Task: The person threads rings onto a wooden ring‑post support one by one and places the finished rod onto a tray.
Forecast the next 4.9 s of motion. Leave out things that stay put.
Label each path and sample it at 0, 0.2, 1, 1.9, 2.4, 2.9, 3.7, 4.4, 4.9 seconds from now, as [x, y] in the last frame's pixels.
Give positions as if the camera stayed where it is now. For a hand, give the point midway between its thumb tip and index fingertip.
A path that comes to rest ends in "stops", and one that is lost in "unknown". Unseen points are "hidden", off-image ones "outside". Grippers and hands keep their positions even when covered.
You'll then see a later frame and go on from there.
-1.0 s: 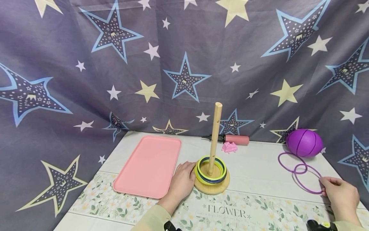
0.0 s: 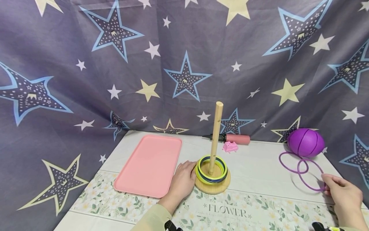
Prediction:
purple plastic ring: [311, 175] [311, 173] [301, 157] [280, 140] [269, 131] [258, 124] [241, 118] [228, 114] [224, 116]
right hand: [319, 173] [318, 171] [306, 153] [285, 134] [273, 125] [264, 117] [248, 110] [236, 107] [233, 109]

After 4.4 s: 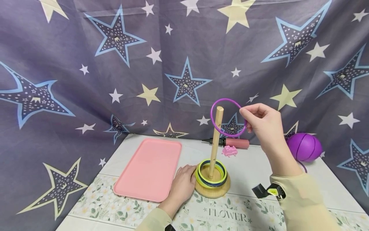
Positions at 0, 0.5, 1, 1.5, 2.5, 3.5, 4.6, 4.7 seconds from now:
purple plastic ring: [228, 117] [224, 119] [222, 123] [221, 130] [218, 145] [216, 159] [213, 167] [213, 167]
right hand: [236, 111] [233, 113] [230, 117] [228, 124] [224, 140] [221, 152] [219, 159] [219, 160]

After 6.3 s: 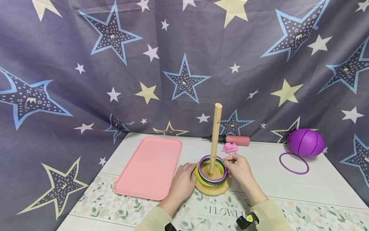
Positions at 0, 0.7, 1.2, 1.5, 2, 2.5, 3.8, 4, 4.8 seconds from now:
right hand: [219, 161] [218, 160] [221, 157] [226, 155] [238, 152] [253, 151] [288, 156] [292, 158] [303, 163]

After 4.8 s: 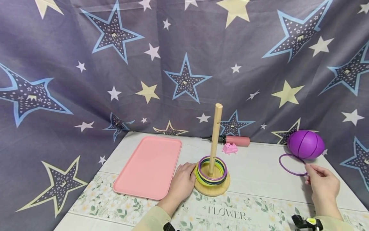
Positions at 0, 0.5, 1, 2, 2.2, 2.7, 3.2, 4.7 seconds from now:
purple plastic ring: [293, 165] [293, 165] [294, 164] [293, 165] [292, 166] [290, 173] [290, 175] [295, 170]
right hand: [303, 165] [305, 168] [300, 168] [302, 170] [302, 171] [300, 172] [299, 174] [300, 169]

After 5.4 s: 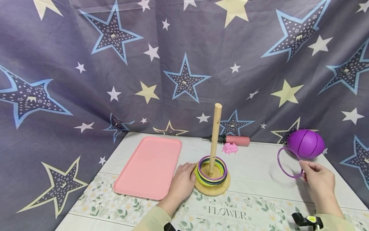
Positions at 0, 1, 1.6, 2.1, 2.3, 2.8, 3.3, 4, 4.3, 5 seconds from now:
purple plastic ring: [291, 162] [277, 142] [271, 133] [265, 127] [260, 124] [251, 121] [239, 117] [226, 116] [223, 119] [220, 130]
right hand: [295, 162] [280, 138] [276, 128] [269, 121] [266, 117] [256, 113] [245, 109] [233, 108] [230, 111] [227, 122]

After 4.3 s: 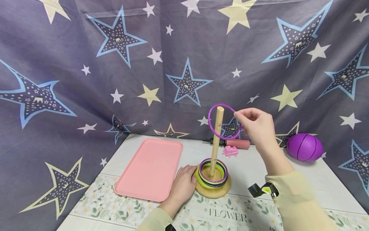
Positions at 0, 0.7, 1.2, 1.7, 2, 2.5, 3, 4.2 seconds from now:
purple plastic ring: [225, 121] [222, 132] [220, 139] [218, 148] [216, 155] [216, 161] [215, 166] [213, 170]
right hand: [232, 114] [228, 125] [226, 132] [224, 141] [222, 147] [222, 153] [220, 159] [219, 162]

